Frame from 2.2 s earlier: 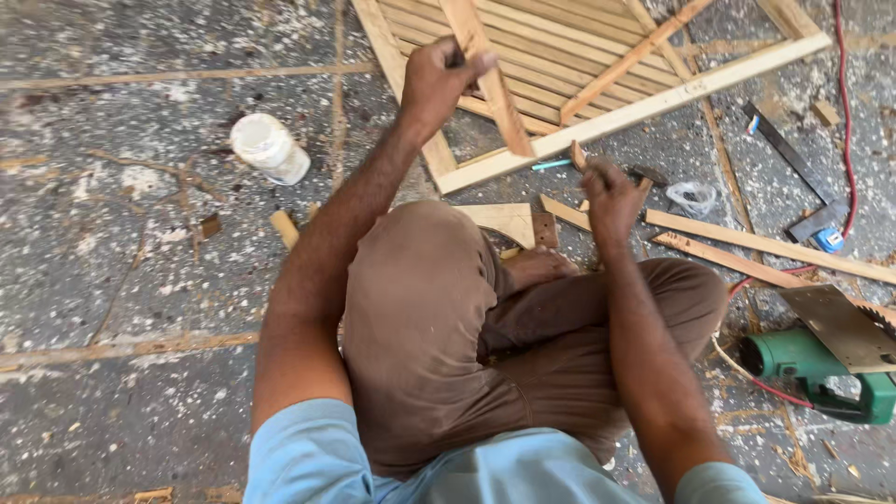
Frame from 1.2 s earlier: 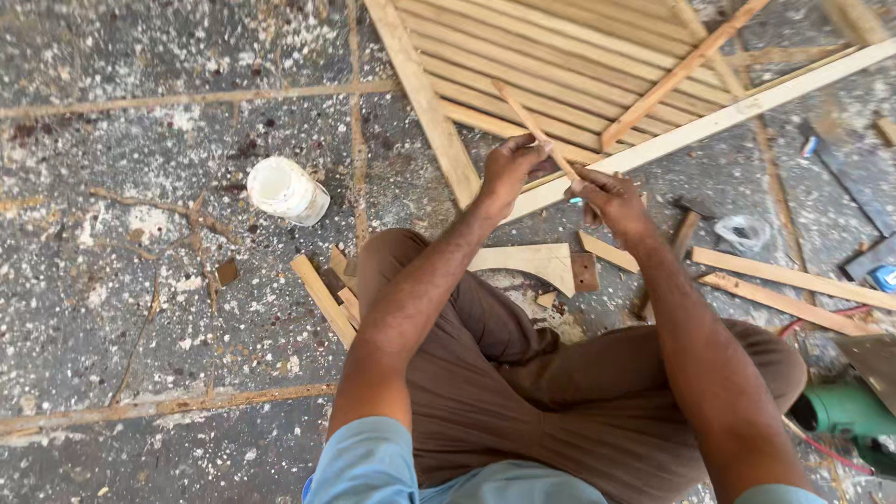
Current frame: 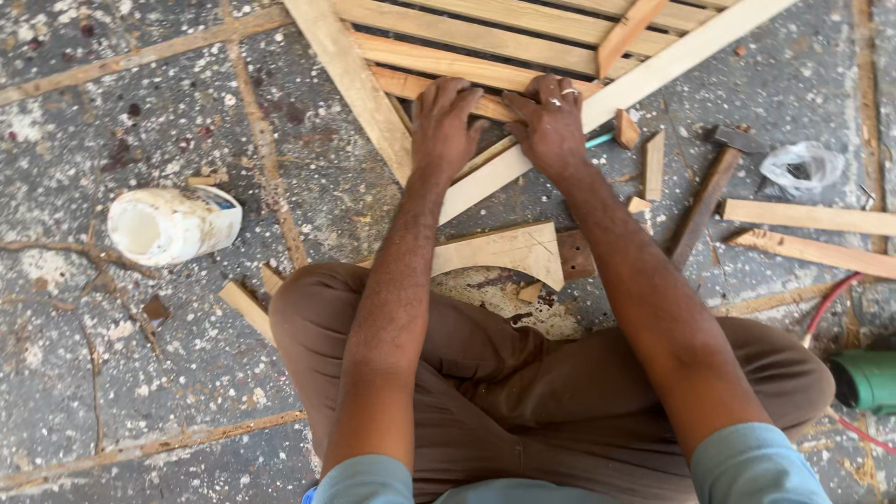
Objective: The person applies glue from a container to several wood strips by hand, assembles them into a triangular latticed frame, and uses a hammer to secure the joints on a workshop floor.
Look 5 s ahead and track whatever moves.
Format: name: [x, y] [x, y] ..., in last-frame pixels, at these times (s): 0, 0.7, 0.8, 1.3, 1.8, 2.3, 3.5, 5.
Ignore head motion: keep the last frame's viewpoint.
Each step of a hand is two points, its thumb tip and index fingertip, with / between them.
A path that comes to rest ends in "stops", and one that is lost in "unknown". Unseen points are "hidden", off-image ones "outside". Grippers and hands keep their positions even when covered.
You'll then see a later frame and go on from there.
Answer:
small pale angled wood offcut: hidden [609, 232] [604, 229] [618, 114] [578, 97] [573, 104] [577, 103] [380, 47]
left hand: [490, 129]/[481, 88] [500, 134]/[482, 99] [499, 136]/[483, 105] [501, 137]/[478, 100] [495, 136]/[478, 100] [493, 137]/[476, 101] [482, 132]/[472, 96] [476, 115]/[468, 83]
right hand: [512, 133]/[507, 97] [615, 239]/[610, 209] [620, 241]/[619, 210] [622, 126]/[633, 110] [567, 105]/[573, 90] [566, 117]/[573, 107] [573, 119]/[575, 109] [389, 61]/[396, 49]

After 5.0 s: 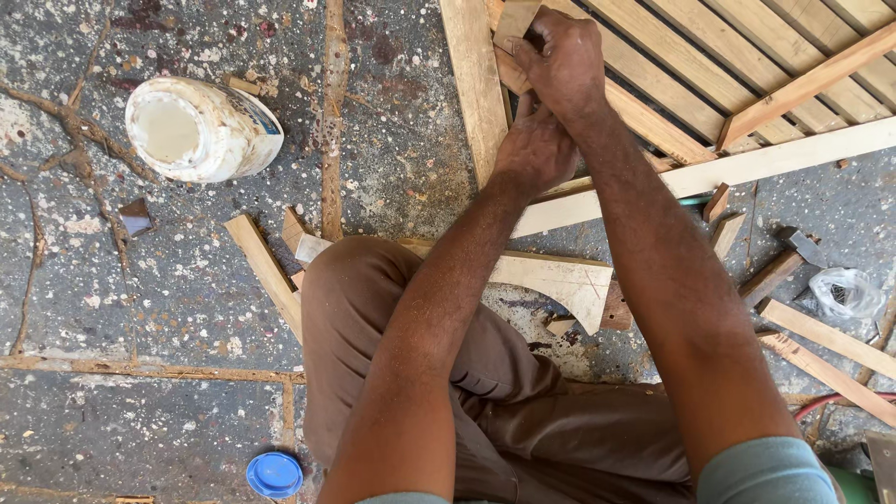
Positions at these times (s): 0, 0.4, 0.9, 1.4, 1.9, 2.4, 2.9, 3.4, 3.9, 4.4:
short reddish mitred wood strip: [574, 119] [579, 114] [584, 123] [601, 140] [585, 166] stops
small pale angled wood offcut: [517, 20] [519, 25] [654, 285] [667, 321] stops
long reddish wood strip: [819, 80] [819, 80] [819, 80] [819, 80] [819, 80] outside outside outside stops
white glue bottle with blue label: [203, 132] [203, 132] [203, 132] [203, 132] [203, 132] [168, 167] [189, 184] [510, 320] [572, 352] [561, 349]
left hand: [586, 134]/[589, 95] [585, 136]/[583, 105] [606, 163]/[606, 108] [607, 156]/[604, 111] [238, 206]/[123, 235] [231, 174]/[75, 197] [274, 191]/[99, 188] [529, 339]/[530, 390] [545, 358]/[605, 388] [514, 375]/[526, 282]
right hand: [515, 39]/[527, 27] [512, 38]/[521, 24] [663, 300]/[664, 269] [686, 265]/[697, 246] [728, 188]/[743, 178] [743, 165]/[789, 148] [804, 219]/[839, 205] [632, 463]/[644, 450] [556, 439]/[679, 371] [577, 498]/[719, 410]

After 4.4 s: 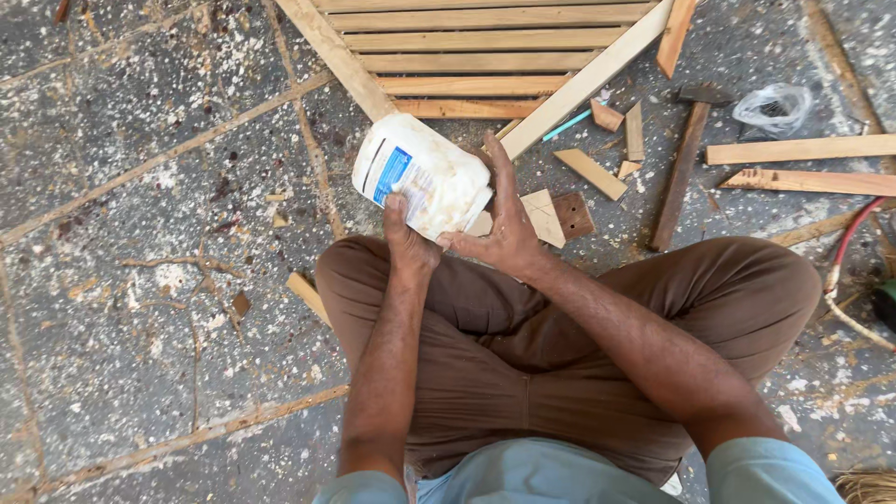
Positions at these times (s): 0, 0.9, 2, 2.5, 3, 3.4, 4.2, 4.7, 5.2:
white glue bottle with blue label: [421, 176] [375, 148] [468, 176] [467, 172] [475, 170] [467, 168] [455, 166] [452, 168] [413, 157]
left hand: [393, 199]/[412, 168] [347, 156]/[355, 120] [492, 222]/[381, 168] [483, 214]/[376, 162] [497, 211]/[384, 160] [477, 203]/[374, 160] [454, 191]/[367, 157] [447, 190]/[373, 157] [370, 162]/[390, 147]
right hand: [442, 241]/[496, 139] [466, 242]/[452, 195] [460, 243]/[463, 195] [462, 242]/[463, 194] [466, 241]/[464, 192] [469, 239]/[464, 207] [463, 246]/[457, 214] [469, 255]/[458, 223] [496, 211]/[473, 173]

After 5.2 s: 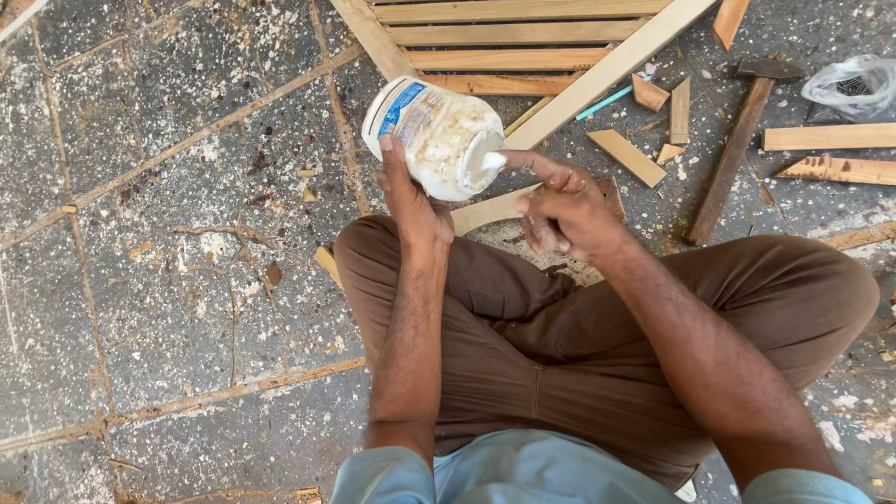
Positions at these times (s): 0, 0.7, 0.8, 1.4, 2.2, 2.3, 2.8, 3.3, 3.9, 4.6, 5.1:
short reddish mitred wood strip: [498, 85] [498, 85] [498, 85] [498, 85] [504, 50] outside [531, 106] [528, 128] [530, 135] [533, 147] [506, 154]
white glue bottle with blue label: [434, 137] [371, 118] [365, 123] [316, 131] stops
left hand: [386, 145]/[411, 126] [330, 112]/[365, 104] [322, 116]/[355, 103] [414, 84]/[403, 65] [511, 42]/[526, 30] [510, 21]/outside [506, 155]/[503, 116] [508, 165]/[503, 123] [508, 170]/[506, 127] [509, 176]/[511, 134] [488, 161]/[497, 129]
right hand: [515, 201]/[494, 157] [551, 126]/[550, 97] [574, 98]/[581, 68] [601, 75]/[615, 38] [645, 45]/outside [652, 38]/outside [576, 114]/[567, 38] [562, 122]/[544, 48] [600, 108]/[543, 82] [628, 89]/[584, 39] [585, 132]/[548, 83]

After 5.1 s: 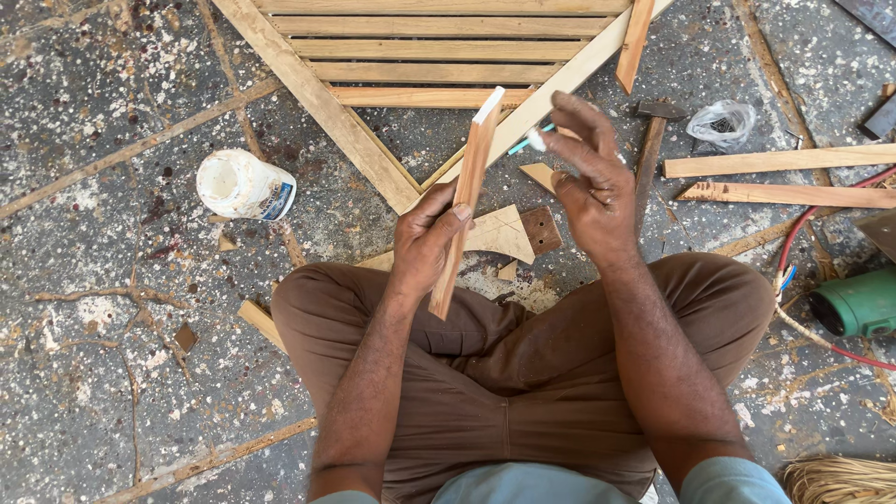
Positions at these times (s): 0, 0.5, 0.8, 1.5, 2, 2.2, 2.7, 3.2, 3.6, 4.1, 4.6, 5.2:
short reddish mitred wood strip: [466, 203] [480, 226] [480, 230] [479, 231] [475, 232] [475, 232] [476, 221] [492, 217] [396, 216] [335, 223] [319, 227] [314, 229]
left hand: [463, 212]/[467, 181] [475, 217]/[484, 197] [474, 220]/[484, 199] [472, 218]/[484, 199] [469, 218]/[482, 197] [470, 218]/[480, 197] [480, 229]/[481, 195] [494, 236]/[493, 194] [336, 185]/[364, 171] [261, 225]/[293, 210] [258, 226]/[288, 212] [249, 235]/[276, 218]
right hand: [556, 183]/[534, 143] [556, 173]/[508, 137] [565, 154]/[517, 118] [582, 142]/[544, 107] [571, 140]/[533, 118] [573, 141]/[536, 111] [571, 157]/[539, 120] [596, 118]/[550, 102] [527, 192]/[498, 150] [473, 243]/[421, 225] [466, 237]/[411, 221] [477, 216]/[430, 194]

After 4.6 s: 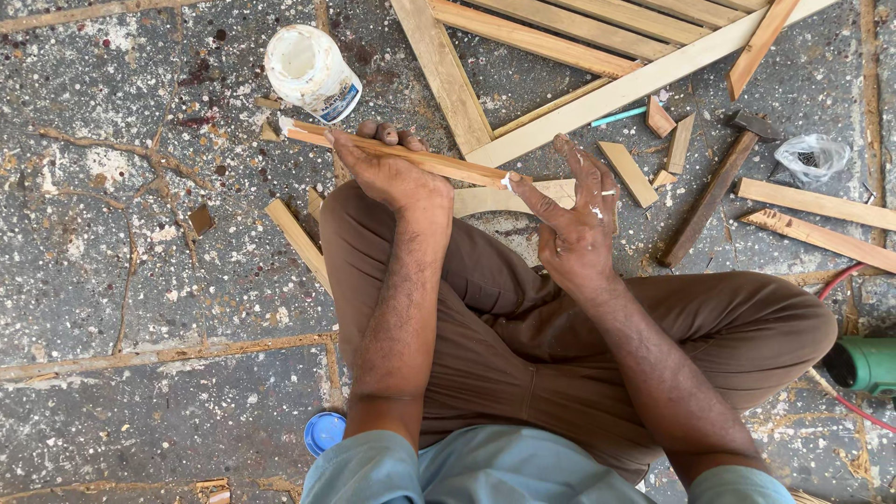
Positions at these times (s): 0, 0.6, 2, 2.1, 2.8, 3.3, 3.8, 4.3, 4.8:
short reddish mitred wood strip: [400, 155] [394, 156] [389, 160] [390, 162] [392, 163] [387, 151] [381, 157] stops
left hand: [333, 135]/[367, 129] [320, 142]/[352, 132] [307, 152]/[342, 140] [308, 149]/[343, 139] [310, 150]/[346, 138] [311, 151]/[348, 121] [324, 149]/[363, 145] stops
right hand: [555, 211]/[512, 179] [566, 192]/[532, 155] [550, 200]/[522, 169] [546, 201]/[517, 171] [516, 210]/[479, 201] [574, 183]/[570, 128] [526, 210]/[520, 139] [560, 196]/[526, 157] [564, 182]/[528, 147]

